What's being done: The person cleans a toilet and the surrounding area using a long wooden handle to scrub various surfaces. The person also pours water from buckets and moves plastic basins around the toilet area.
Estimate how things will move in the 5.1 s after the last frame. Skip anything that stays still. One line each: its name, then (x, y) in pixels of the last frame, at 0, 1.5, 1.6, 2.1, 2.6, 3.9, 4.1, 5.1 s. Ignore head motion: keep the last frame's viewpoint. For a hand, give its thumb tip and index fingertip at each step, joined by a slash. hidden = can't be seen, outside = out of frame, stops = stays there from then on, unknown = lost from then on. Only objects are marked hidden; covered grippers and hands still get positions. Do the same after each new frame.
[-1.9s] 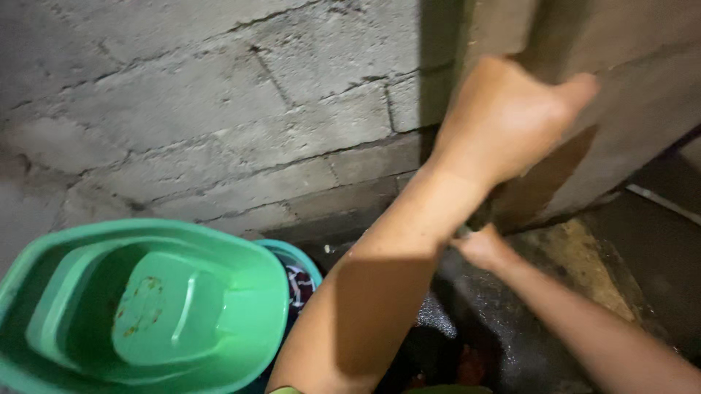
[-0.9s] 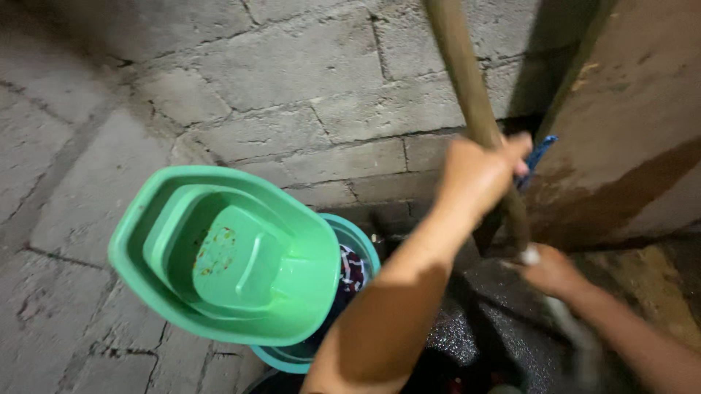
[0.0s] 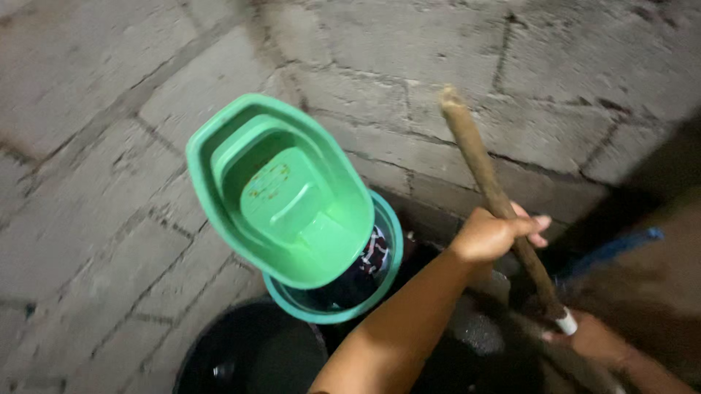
long wooden-handled scrub brush: (531, 263) (469, 104) (487, 108) (500, 188) (506, 118) (463, 277) (468, 285) (416, 183)
left hand: (547, 217)/(537, 227) (531, 101)/(505, 98) (562, 107)/(534, 99) (565, 75)/(539, 97) (589, 130)/(553, 119) (545, 176)/(517, 200) (551, 190)/(513, 201) (574, 198)/(529, 203)
right hand: (542, 331)/(544, 313) (416, 215)/(414, 204) (416, 206)/(414, 196) (482, 256)/(476, 247) (450, 238)/(447, 224) (447, 327)/(449, 320) (436, 309)/(431, 294) (425, 302)/(414, 296)

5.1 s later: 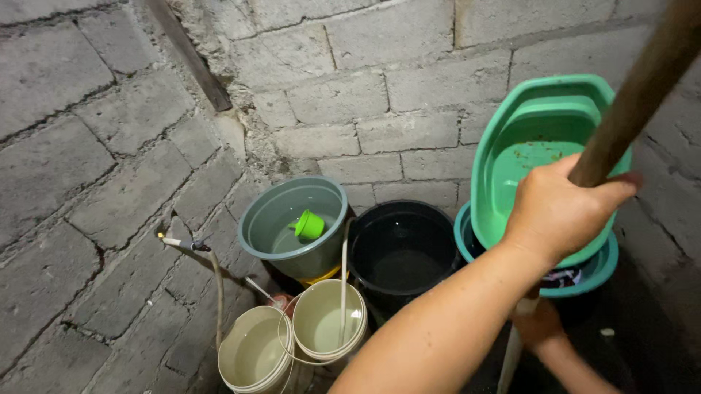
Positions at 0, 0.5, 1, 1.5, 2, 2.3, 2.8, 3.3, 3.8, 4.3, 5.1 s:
long wooden-handled scrub brush: (586, 175) (601, 196) (641, 253) (685, 334) (684, 299) (683, 279) outside (680, 249) outside (697, 241) (633, 179)
left hand: (636, 183)/(612, 184) (643, 208)/(627, 191) outside outside outside outside outside outside outside outside (700, 182)/(675, 175)
right hand: (506, 306)/(505, 295) (519, 281)/(525, 272) (584, 316)/(590, 310) outside/(614, 391) (607, 311)/(620, 308) (588, 343)/(592, 337) (567, 272)/(567, 264) (604, 303)/(612, 299) (621, 295)/(638, 288) (613, 295)/(625, 293) (534, 279)/(542, 279)

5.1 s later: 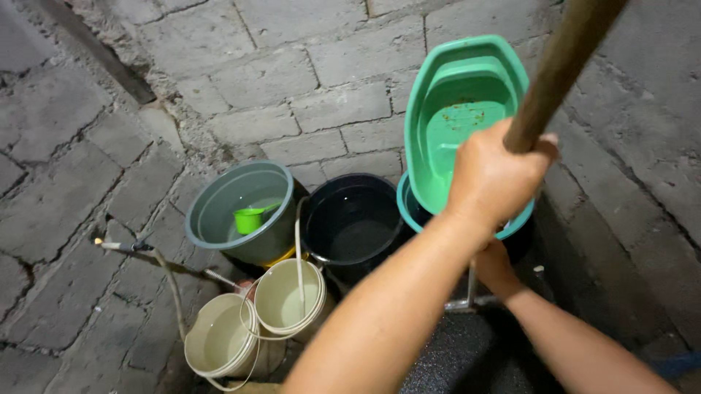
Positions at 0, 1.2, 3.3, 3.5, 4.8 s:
long wooden-handled scrub brush: (521, 140) (475, 221) (663, 342) (628, 331) (552, 121)
left hand: (558, 141)/(542, 135) (567, 100)/(545, 106) outside outside/(686, 205) outside/(565, 8)
right hand: (457, 244)/(464, 242) (447, 265)/(454, 266) (582, 321)/(614, 313) (574, 386)/(596, 385) (527, 197)/(529, 194)

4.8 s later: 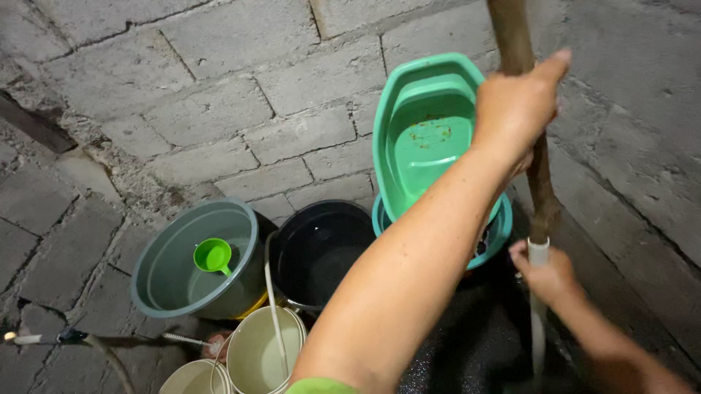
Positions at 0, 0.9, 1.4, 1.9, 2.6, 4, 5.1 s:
long wooden-handled scrub brush: (541, 192) (567, 170) (545, 206) (449, 207) (397, 263) (459, 150) (466, 223)
left hand: (564, 53)/(556, 89) (619, 43)/(605, 68) (592, 90)/(586, 108) (493, 86)/(487, 117) (421, 174)/(411, 172) (477, 166)/(448, 138) (492, 150)/(456, 129)
right hand: (515, 256)/(516, 251) (524, 226)/(528, 225) (507, 232)/(521, 223) (412, 281)/(409, 274) (371, 292)/(363, 274) (412, 249)/(412, 239) (441, 245)/(443, 223)

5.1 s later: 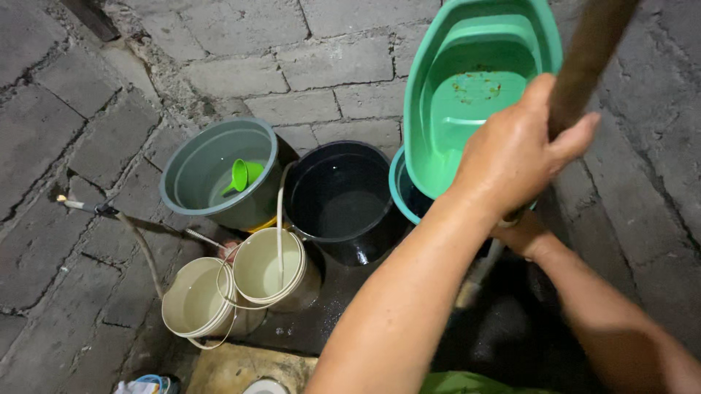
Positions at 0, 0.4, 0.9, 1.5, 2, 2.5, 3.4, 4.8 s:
long wooden-handled scrub brush: (521, 210) (629, 28) (642, 76) (561, 175) (586, 196) (578, 183) (499, 219) (478, 238)
left hand: (597, 123)/(551, 88) (673, 39)/(601, 19) (683, 79)/(652, 53) (658, 27)/(607, 21) (677, 66)/(623, 55) (661, 53)/(594, 44) (582, 97)/(552, 88) (539, 149)/(507, 125)
right hand: (482, 227)/(489, 204) (481, 227)/(484, 204) (494, 233)/(508, 203) (504, 195)/(561, 155) (520, 241)/(529, 226) (521, 225)/(532, 209) (456, 241)/(458, 214) (444, 243)/(445, 220)

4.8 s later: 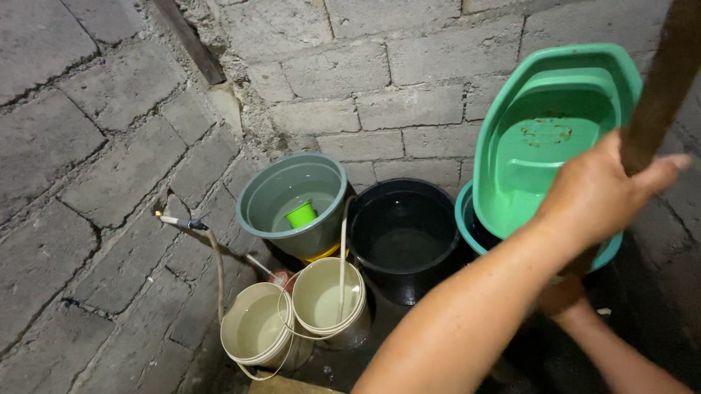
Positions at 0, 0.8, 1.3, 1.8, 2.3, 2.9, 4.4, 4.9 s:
long wooden-handled scrub brush: (580, 263) (631, 156) (569, 198) (628, 139) (617, 148) (529, 124) (559, 259) (591, 235)
left hand: (685, 164)/(639, 147) (676, 162)/(632, 166) (613, 155)/(596, 182) (690, 125)/(643, 140) (655, 160)/(611, 144) (571, 144)/(532, 136) (664, 175)/(631, 155) (627, 144)/(619, 156)
right hand: (525, 273)/(527, 250) (479, 295)/(479, 269) (566, 270)/(564, 262) (495, 270)/(486, 267) (525, 266)/(524, 254) (443, 266)/(442, 252) (488, 288)/(495, 259) (553, 262)/(561, 254)

